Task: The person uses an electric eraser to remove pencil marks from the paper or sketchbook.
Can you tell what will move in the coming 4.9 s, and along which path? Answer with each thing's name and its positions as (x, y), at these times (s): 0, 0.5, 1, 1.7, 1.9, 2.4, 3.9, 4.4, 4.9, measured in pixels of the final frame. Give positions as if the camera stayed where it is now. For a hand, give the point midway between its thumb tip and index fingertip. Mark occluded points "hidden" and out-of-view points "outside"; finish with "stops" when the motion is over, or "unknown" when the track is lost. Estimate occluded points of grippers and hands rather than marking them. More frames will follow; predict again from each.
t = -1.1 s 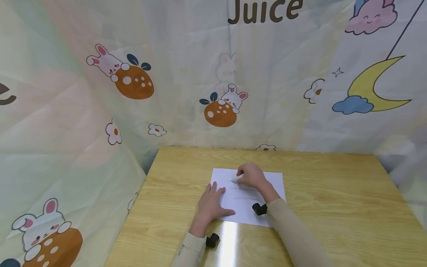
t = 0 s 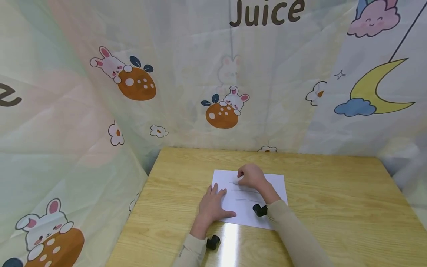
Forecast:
white electric eraser: (240, 179) (238, 179) (239, 179) (235, 179) (238, 180) (235, 179) (237, 179) (238, 172) (270, 180)
right hand: (241, 182) (239, 182) (239, 182) (236, 183) (238, 183) (236, 182) (238, 182) (237, 175) (267, 182)

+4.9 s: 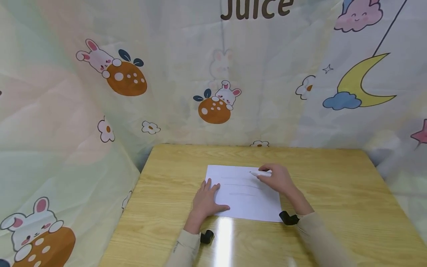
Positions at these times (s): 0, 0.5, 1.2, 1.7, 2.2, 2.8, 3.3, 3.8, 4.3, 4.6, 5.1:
white electric eraser: (262, 174) (275, 189) (272, 190) (271, 188) (271, 188) (271, 188) (268, 187) stops
right hand: (260, 176) (275, 190) (272, 192) (271, 190) (271, 190) (270, 189) stops

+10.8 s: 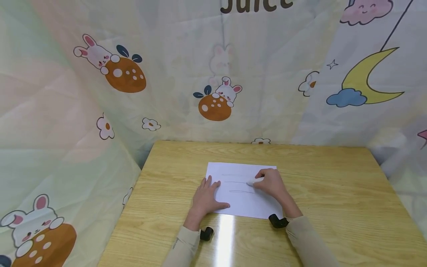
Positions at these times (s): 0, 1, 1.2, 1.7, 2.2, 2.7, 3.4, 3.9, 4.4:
white electric eraser: (256, 180) (258, 181) (257, 181) (256, 182) (252, 180) (253, 181) (249, 180) (250, 181) (246, 180)
right hand: (258, 184) (258, 184) (257, 183) (256, 184) (253, 183) (253, 183) (250, 183) stops

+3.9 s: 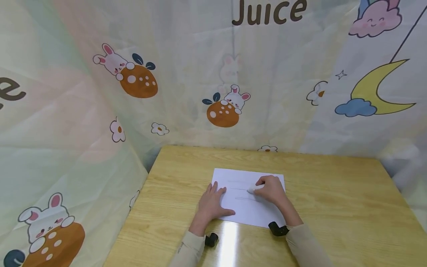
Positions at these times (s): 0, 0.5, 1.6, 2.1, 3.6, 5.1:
white electric eraser: (257, 188) (253, 187) (249, 186) (250, 186) (249, 186) (245, 185)
right hand: (257, 190) (254, 190) (250, 189) (250, 188) (250, 189) (244, 188)

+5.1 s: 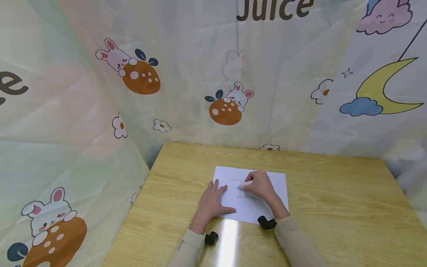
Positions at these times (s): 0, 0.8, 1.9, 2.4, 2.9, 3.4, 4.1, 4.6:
white electric eraser: (246, 184) (240, 183) (241, 182) (250, 183) (276, 196) stops
right hand: (246, 187) (241, 187) (242, 185) (250, 186) (276, 198) stops

